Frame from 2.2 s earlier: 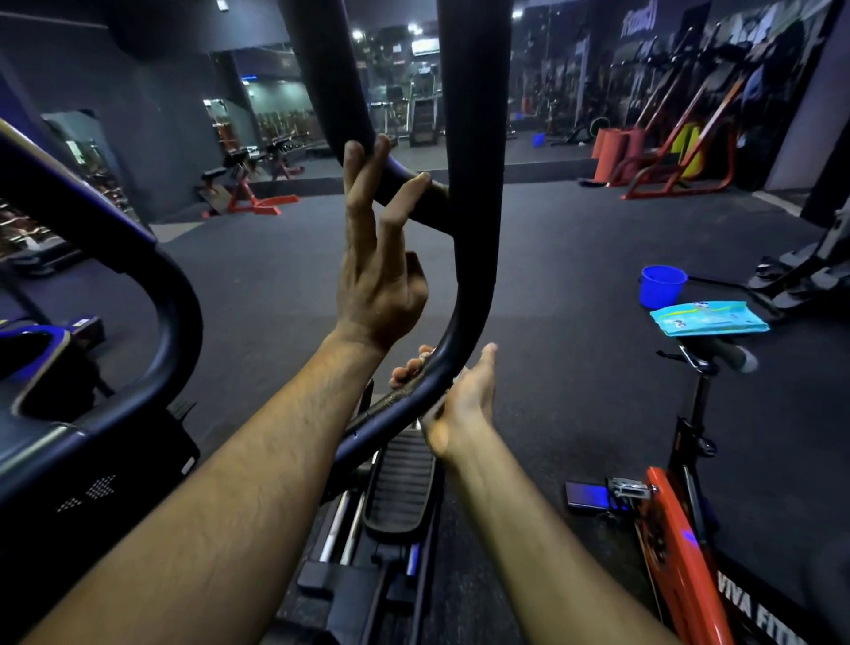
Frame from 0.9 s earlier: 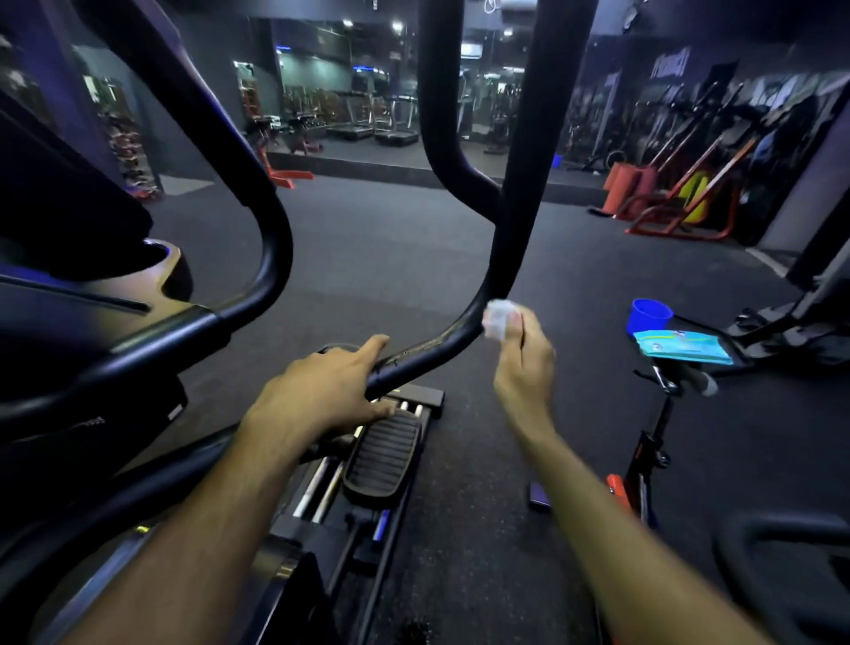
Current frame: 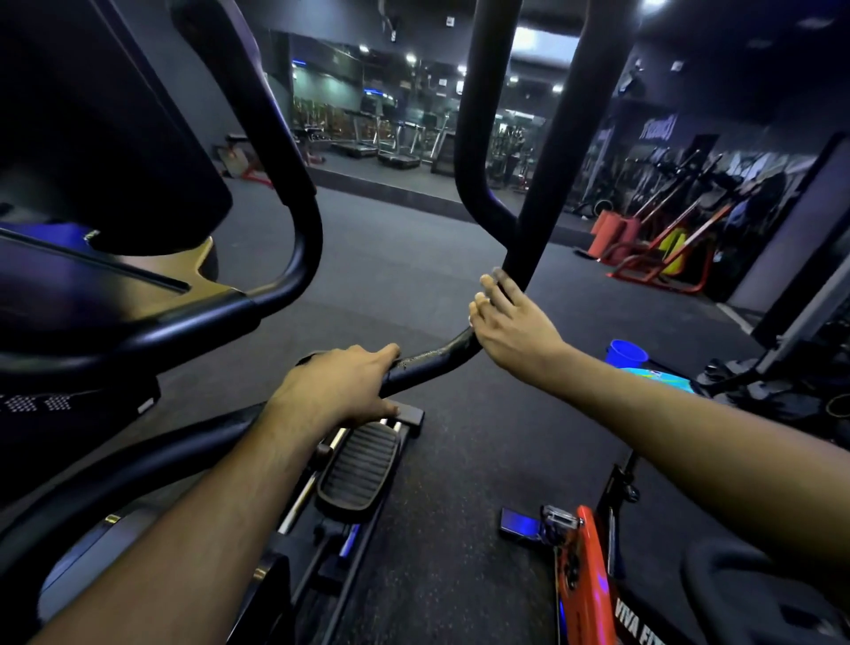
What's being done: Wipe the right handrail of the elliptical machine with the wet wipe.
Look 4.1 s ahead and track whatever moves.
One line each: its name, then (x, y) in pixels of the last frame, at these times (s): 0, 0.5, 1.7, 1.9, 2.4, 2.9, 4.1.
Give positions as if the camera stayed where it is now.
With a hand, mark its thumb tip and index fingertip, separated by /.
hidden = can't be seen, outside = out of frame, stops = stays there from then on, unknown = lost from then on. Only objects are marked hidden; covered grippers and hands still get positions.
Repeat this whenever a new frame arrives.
white wet wipe: (474, 314) (458, 337) (433, 354) (409, 361) (421, 366) (385, 370) (333, 390)
left hand: (399, 410)/(384, 371) (390, 403)/(363, 387) (389, 418)/(359, 378) (340, 447)/(312, 407) (327, 431)/(304, 410) (235, 481)/(207, 409) outside/(59, 470)
right hand: (488, 324)/(485, 301) (482, 343)/(466, 331) (439, 347)/(431, 351) (422, 361)/(406, 357) (438, 369)/(421, 350) (399, 371)/(380, 359) (354, 398)/(333, 374)

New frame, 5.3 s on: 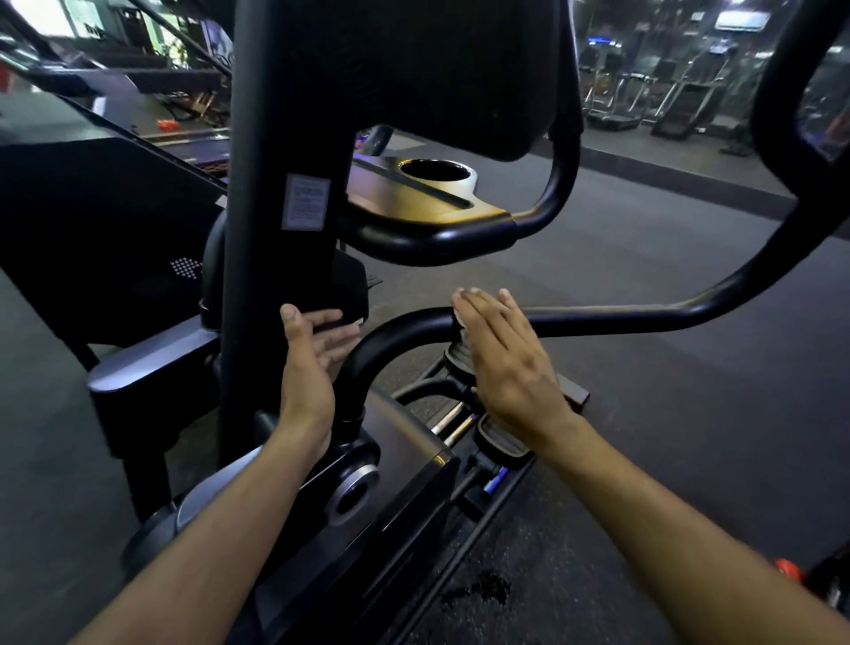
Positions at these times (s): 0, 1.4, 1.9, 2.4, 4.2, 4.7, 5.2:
white wet wipe: (460, 319) (414, 320) (488, 325) (565, 331) hidden (426, 303) (471, 309)
left hand: (282, 308)/(346, 317) (264, 313)/(341, 323) (278, 309)/(343, 318) (397, 295)/(397, 270) unknown
right hand: (482, 338)/(463, 302) (435, 340)/(414, 307) (364, 373)/(349, 353) (577, 347)/(555, 322) unknown

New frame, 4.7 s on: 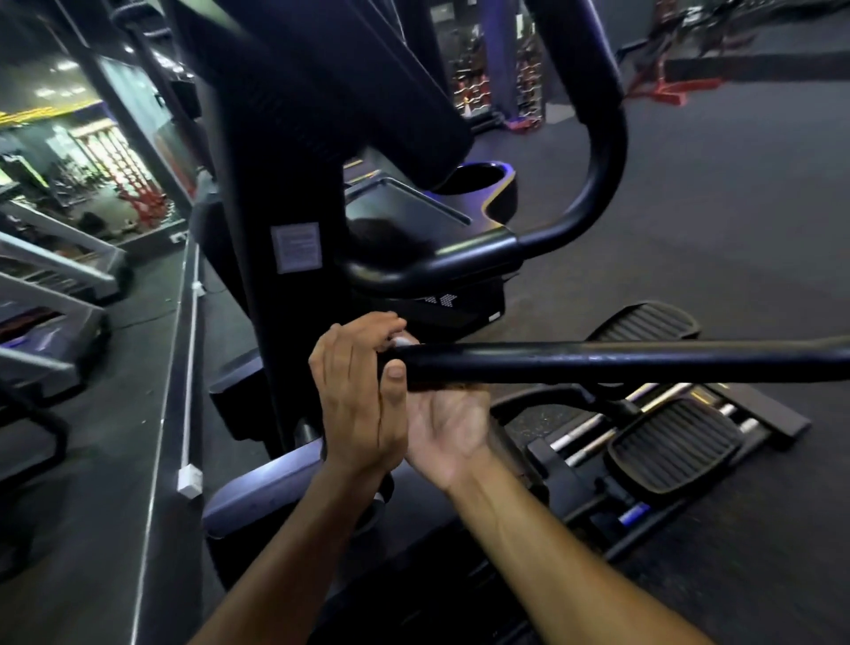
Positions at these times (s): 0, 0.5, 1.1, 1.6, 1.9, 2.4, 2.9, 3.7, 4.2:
white wet wipe: (402, 340) (464, 345) (612, 340) (701, 339) (704, 337) outside outside outside outside
left hand: (394, 348)/(404, 324) (413, 326)/(432, 300) (518, 323)/(551, 291) (543, 318)/(571, 282) (674, 298)/(669, 282) (805, 302)/(792, 272) (813, 302)/(802, 272) (825, 307)/(820, 279) (827, 306)/(821, 277)
right hand: (446, 347)/(396, 337) (525, 354)/(469, 334) (655, 354)/(606, 330) (742, 357)/(690, 333) (788, 348)/(712, 333) outside outside outside outside

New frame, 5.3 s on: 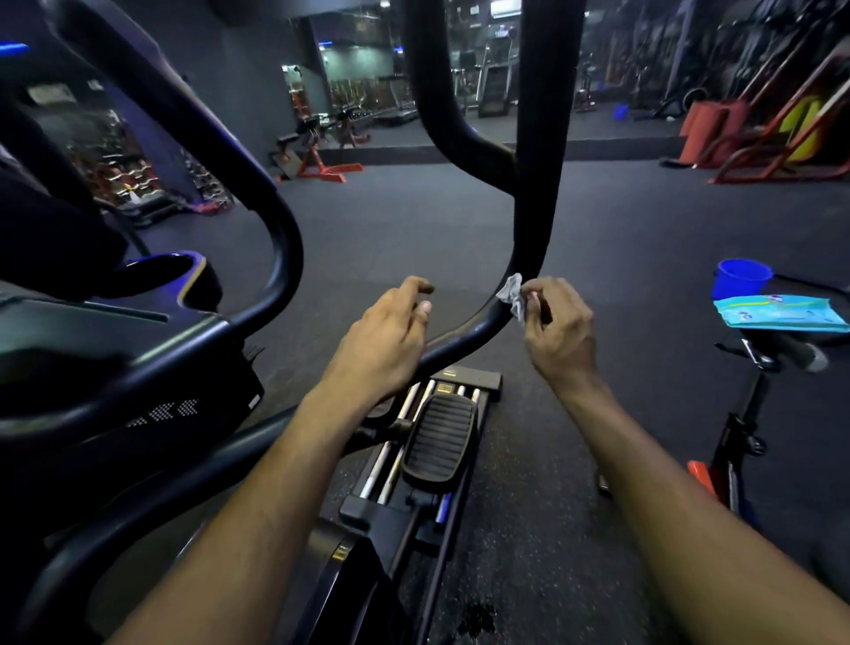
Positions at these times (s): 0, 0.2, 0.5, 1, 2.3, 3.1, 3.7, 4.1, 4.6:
white wet wipe: (513, 295) (480, 325) (464, 322) (492, 304) (308, 407) outside (102, 627) (234, 492) (447, 367)
left hand: (423, 303)/(428, 294) (375, 328)/(386, 318) (348, 335)/(361, 330) (347, 330)/(360, 329) (107, 435)/(184, 430) outside outside (59, 564)/(25, 520) (392, 352)/(396, 316)
right hand: (537, 296)/(526, 297) (494, 338)/(487, 339) (480, 323)/(484, 328) (494, 303)/(500, 308) (319, 417)/(306, 418) (81, 642)/outside (117, 604)/(84, 638) (242, 493)/(234, 485) (446, 372)/(452, 360)

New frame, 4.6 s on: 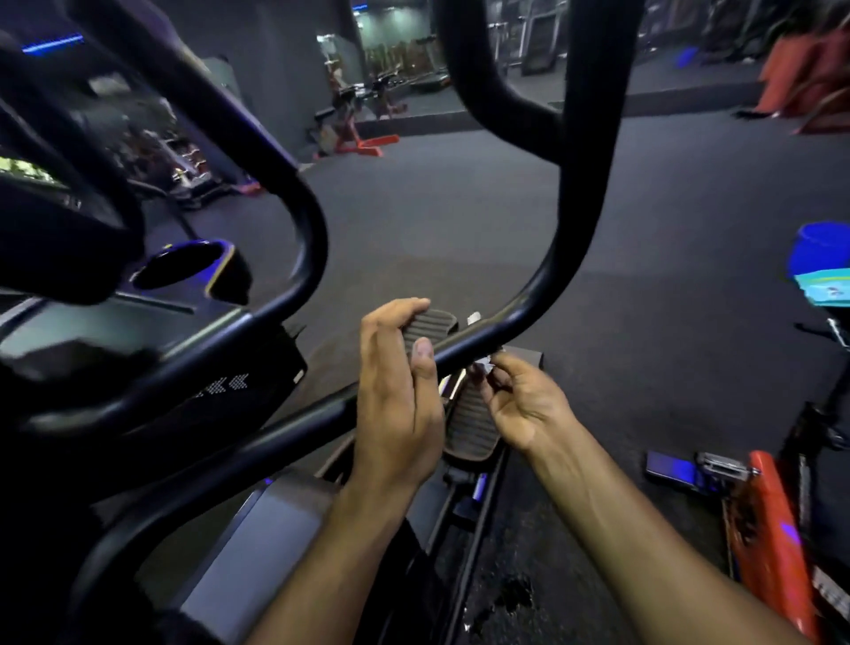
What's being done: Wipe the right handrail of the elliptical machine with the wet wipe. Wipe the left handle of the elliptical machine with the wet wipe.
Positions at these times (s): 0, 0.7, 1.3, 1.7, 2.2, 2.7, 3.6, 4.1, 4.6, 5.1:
white wet wipe: (481, 356) (599, 238) (625, 277) (618, 254) (611, 234) (523, 229) (432, 258) (389, 178) (266, 57) (128, 5)
left hand: (419, 346)/(423, 307) (622, 299)/(630, 275) (614, 283)/(602, 260) (621, 267)/(617, 262) (612, 240)/(605, 238) (530, 229)/(520, 235) (434, 262)/(425, 253) (380, 176)/(374, 173) (254, 35)/(217, 13) (216, 57)/(177, 121)
right hand: (480, 361)/(486, 349) (605, 254)/(604, 248) (630, 282)/(626, 279) (629, 267)/(633, 263) (617, 234)/(619, 226) (535, 223)/(521, 222) (436, 262)/(417, 254) (384, 163)/(381, 170) (270, 48)/(265, 32) (162, 53)/(127, 10)

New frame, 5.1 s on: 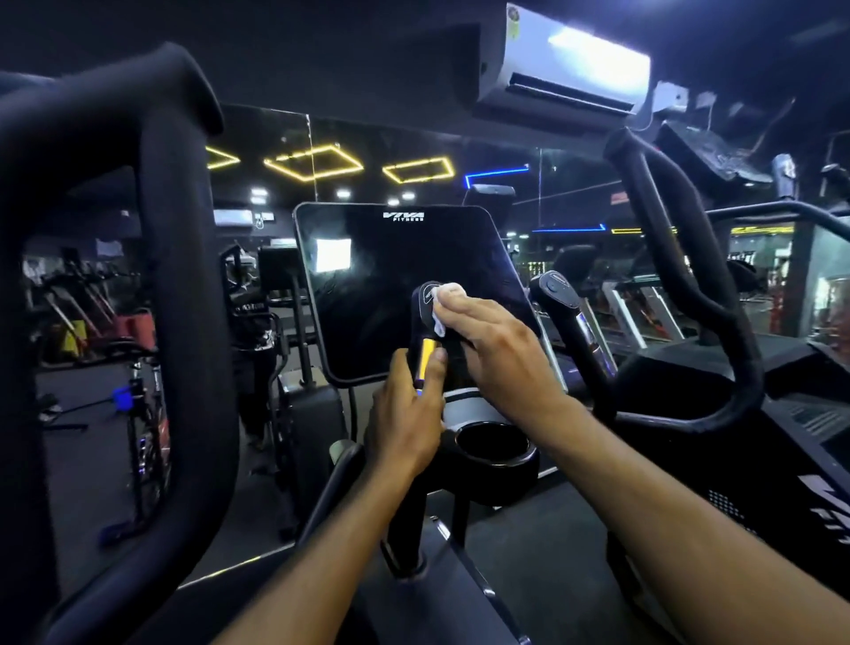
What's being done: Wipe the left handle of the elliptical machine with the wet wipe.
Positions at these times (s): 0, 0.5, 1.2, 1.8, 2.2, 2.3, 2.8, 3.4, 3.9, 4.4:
white wet wipe: (445, 303) (436, 304) (425, 301) (408, 325) (397, 343) (399, 336) (473, 318) (466, 333) (437, 273) (446, 273)
left hand: (447, 348)/(430, 365) (420, 345)/(433, 369) (407, 350)/(432, 362) (400, 352)/(431, 358) (397, 353)/(427, 340) (398, 349)/(428, 343) (399, 348)/(432, 358) (387, 358)/(385, 319) stops
right hand: (460, 330)/(440, 306) (442, 308)/(442, 303) (450, 317)/(433, 310) (417, 330)/(412, 328) (404, 336)/(408, 337) (400, 327)/(406, 328) (468, 316)/(462, 319) (466, 328)/(460, 323) (451, 279)/(426, 273) (450, 295)/(426, 290)

